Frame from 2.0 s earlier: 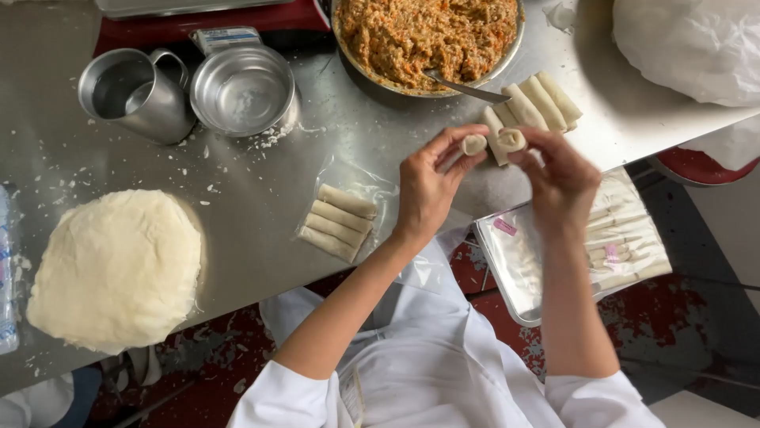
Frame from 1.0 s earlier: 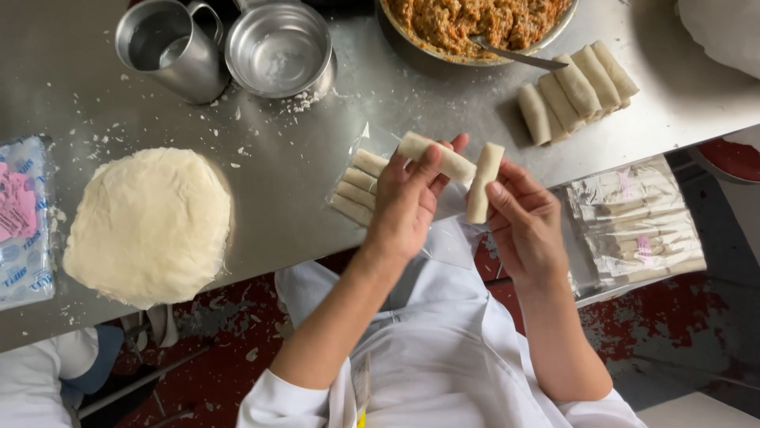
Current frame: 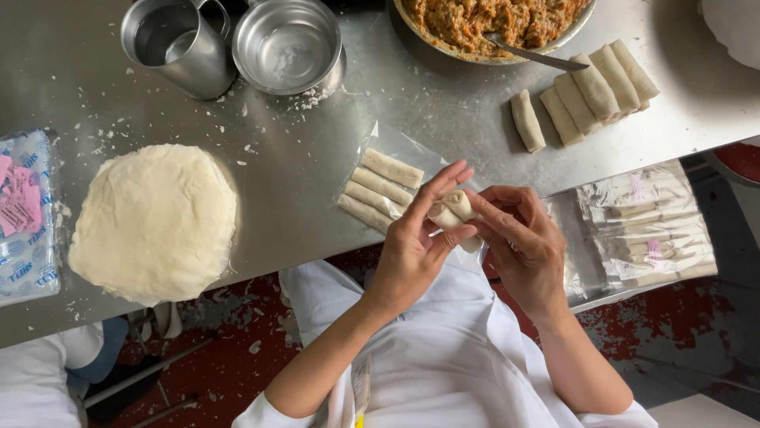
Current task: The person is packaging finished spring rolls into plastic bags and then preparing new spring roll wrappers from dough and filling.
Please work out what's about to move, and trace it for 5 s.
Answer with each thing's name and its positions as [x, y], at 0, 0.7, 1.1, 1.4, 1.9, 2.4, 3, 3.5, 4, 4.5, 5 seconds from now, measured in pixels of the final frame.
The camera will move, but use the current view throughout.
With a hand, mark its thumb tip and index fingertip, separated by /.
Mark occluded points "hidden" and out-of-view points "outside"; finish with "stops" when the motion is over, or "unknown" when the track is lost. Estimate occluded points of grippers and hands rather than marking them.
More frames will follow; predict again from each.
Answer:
clear plastic bag of spring rolls: [394, 190] [394, 190] [420, 207] [420, 199] [409, 179] [418, 194] [410, 210] [392, 201] [385, 202] [394, 193] [395, 215]
spring roll: [449, 221] [460, 230] [551, 280] [550, 271] [481, 243] [446, 181] [444, 204] [435, 191] [426, 177] [417, 164] [421, 188]
spring roll: [463, 212] [468, 217] [564, 268] [563, 259] [497, 236] [460, 168] [451, 186] [441, 173] [431, 160] [420, 146] [426, 172]
left hand: [475, 223]/[461, 161] [437, 206]/[447, 201] [482, 245]/[498, 247] [461, 215]/[502, 227] [516, 235]/[506, 234] [391, 237]/[400, 154] [419, 252]/[376, 176] [477, 160]/[482, 156] [469, 152]/[480, 155] [361, 191]/[354, 168] [369, 211]/[367, 197]
right hand: [476, 219]/[472, 193] [469, 235]/[473, 201] [592, 289]/[586, 261] [579, 285]/[575, 252] [491, 245]/[495, 222] [466, 197]/[476, 168] [475, 203]/[467, 174] [472, 205]/[464, 204] [461, 191]/[452, 187] [442, 166]/[431, 137] [458, 194]/[443, 172]

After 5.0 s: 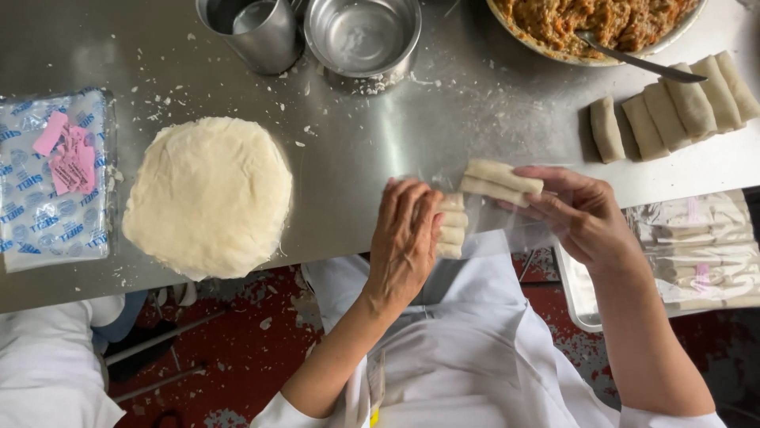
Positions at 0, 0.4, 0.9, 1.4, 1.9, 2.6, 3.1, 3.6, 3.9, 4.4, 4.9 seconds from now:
clear plastic bag of spring rolls: [467, 218] [477, 207] [470, 190] [462, 191] [452, 192] [450, 198] [448, 194] [457, 194] [472, 201] [466, 211] [452, 203]
spring roll: [494, 191] [494, 184] [483, 156] [482, 165] [477, 161] [480, 170] [477, 171] [490, 173] [486, 175] [471, 176] [458, 178]
spring roll: [503, 176] [502, 165] [486, 139] [481, 148] [483, 149] [482, 157] [480, 157] [491, 157] [486, 159] [475, 160] [465, 162]
left hand: [440, 211]/[438, 195] [472, 195]/[470, 148] [465, 157]/[471, 132] [461, 236]/[413, 175] [425, 237]/[418, 200] [427, 239]/[408, 204] [436, 241]/[403, 205] [436, 228]/[426, 192] [446, 212]/[468, 185] [523, 138]/[526, 148] [521, 134]/[521, 144]
right hand: [537, 202]/[522, 177] [528, 189]/[504, 160] [505, 160]/[507, 129] [511, 200]/[487, 196] [493, 194]/[474, 177] [478, 188]/[470, 196] [482, 189]/[485, 212] [495, 203]/[481, 193] [546, 208]/[545, 177] [549, 188]/[537, 151] [519, 194]/[488, 167]

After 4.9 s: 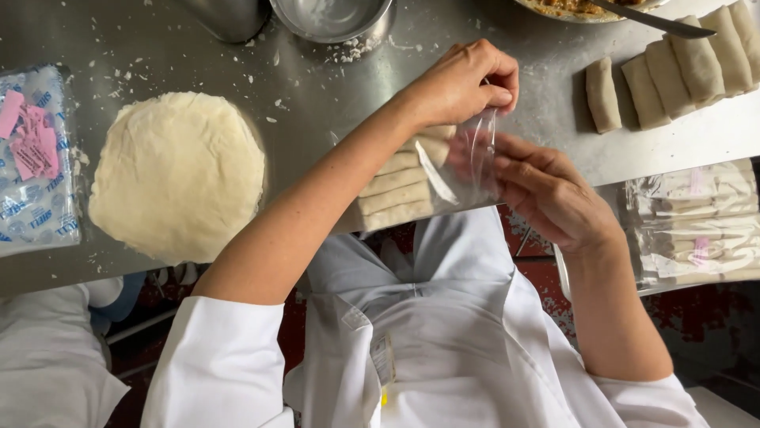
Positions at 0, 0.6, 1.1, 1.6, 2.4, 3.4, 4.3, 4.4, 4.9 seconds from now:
clear plastic bag of spring rolls: [427, 176] [419, 176] [409, 153] [401, 174] [376, 177] [419, 174] [426, 166] [426, 166] [426, 156]
spring roll: [432, 149] [404, 139] [378, 131] [376, 152] [368, 153] [386, 149] [390, 137] [392, 137] [385, 134]
spring roll: [439, 131] [406, 121] [377, 112] [378, 135] [369, 137] [386, 130] [389, 119] [390, 121] [384, 116]
left hand: [503, 99]/[502, 110] [501, 104]/[505, 115] [353, 172]/[334, 123] [373, 184]/[338, 134] [463, 146]/[451, 97] [390, 199]/[369, 149] [414, 224]/[378, 150] [421, 220]/[385, 152] [457, 226]/[438, 170]
right hand: [496, 165]/[464, 136] [472, 161]/[444, 150] [452, 168]/[423, 124] [444, 198]/[422, 185] [453, 178]/[440, 172] [476, 182]/[437, 135] [460, 164]/[438, 157] [440, 159]/[427, 160] [586, 155]/[560, 114]

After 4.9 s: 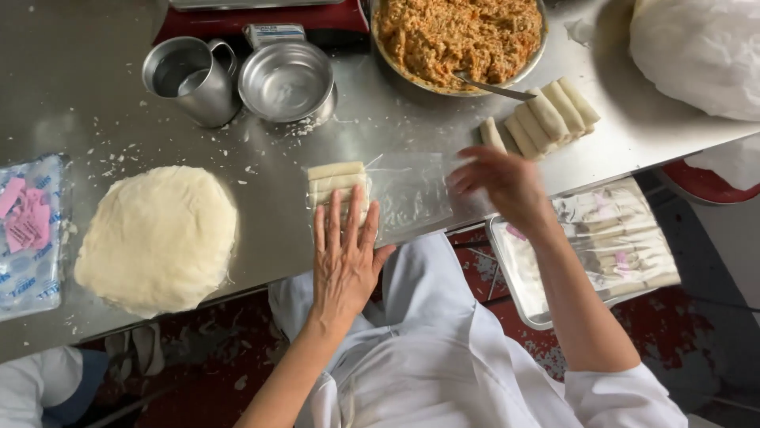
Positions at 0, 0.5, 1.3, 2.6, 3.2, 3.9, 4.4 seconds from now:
spring roll: [492, 134] [451, 172] [395, 207] [368, 248] [395, 233] [405, 261] [397, 260]
spring roll: hidden hidden [484, 169] [378, 237] [399, 220] [407, 247] [402, 247]
spring roll: hidden hidden hidden [554, 103] [552, 97] [418, 237] [413, 236]
left hand: [398, 244]/[377, 201] [449, 160]/[455, 146] [399, 204]/[387, 194] [367, 239]/[353, 196] [382, 216]/[387, 193] [406, 251]/[403, 215] [401, 247]/[397, 202]
right hand: [488, 182]/[461, 155] [478, 174]/[482, 144] [486, 176]/[504, 161] [552, 118]/[548, 111] [547, 116]/[548, 121] [423, 238]/[421, 224] [410, 230]/[403, 215]

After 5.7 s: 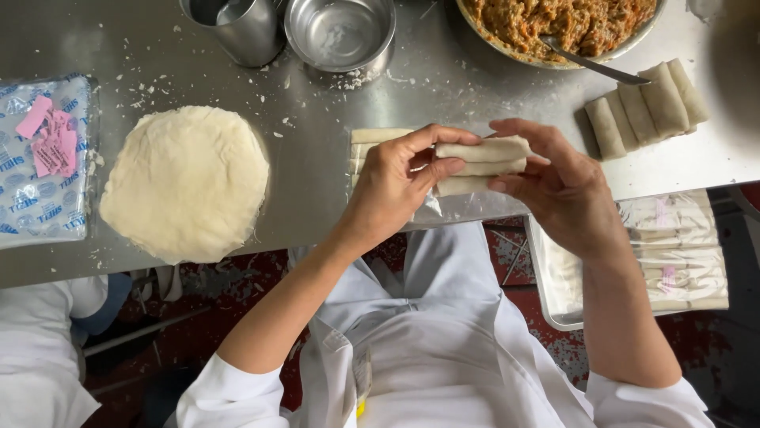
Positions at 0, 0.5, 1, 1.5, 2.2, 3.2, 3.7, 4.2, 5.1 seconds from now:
clear plastic bag of spring rolls: [410, 155] [411, 162] [419, 179] [411, 180] [416, 186] stops
spring roll: [465, 185] [574, 180] [487, 192] [443, 217] [446, 228] [444, 224] stops
spring roll: [484, 168] [591, 166] [503, 176] [444, 201] [446, 216] [445, 210] stops
spring roll: [481, 150] [609, 155] [519, 172] [445, 186] [439, 202] [443, 191] stops
spring roll: hidden hidden hidden hidden hidden hidden [582, 150] [410, 175] [297, 165]
spring roll: hidden hidden hidden hidden hidden hidden hidden [642, 112] [585, 116]
left hand: [465, 165]/[476, 142] [488, 146]/[498, 163] [499, 153]/[512, 161] [413, 220]/[386, 165] [426, 225]/[423, 184] [570, 207]/[565, 156] [600, 154]/[602, 111] [410, 177]/[409, 150] [296, 150]/[275, 145]
right hand: [495, 187]/[499, 132] [609, 184]/[621, 153] [525, 181]/[504, 164] [464, 212]/[449, 177] [449, 211]/[429, 187] [593, 119]/[608, 105] [609, 141]/[603, 116] [657, 99]/[695, 85] [585, 131]/[610, 84]

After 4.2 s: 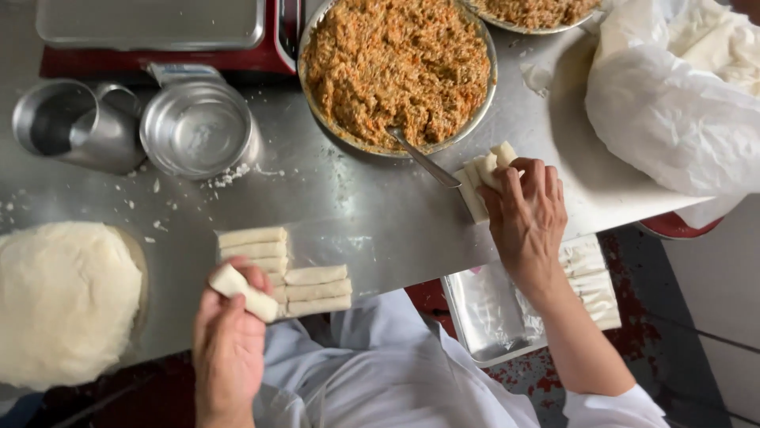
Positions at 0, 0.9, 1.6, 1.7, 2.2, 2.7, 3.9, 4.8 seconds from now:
spring roll: [243, 292] [147, 280] [141, 291] [138, 295] [135, 293] [165, 327] [300, 316] [196, 366]
spring roll: [507, 155] [507, 155] [507, 155] [507, 155] [520, 168] [457, 248] [324, 310] [218, 348]
spring roll: [470, 196] [430, 197] [431, 197] [419, 197] [424, 209] stops
left hand: [240, 297]/[244, 264] [144, 265]/[120, 263] [119, 290]/[120, 275] [122, 292]/[124, 277] [125, 285]/[113, 268] [146, 332]/[158, 286] [316, 327]/[323, 296] [205, 366]/[220, 326]
right hand: [482, 183]/[504, 175] [428, 215]/[434, 178] [425, 213]/[434, 189] [409, 216]/[418, 192] [502, 170]/[513, 159] [460, 254]/[451, 229] [321, 343]/[312, 300] [470, 187]/[473, 173]

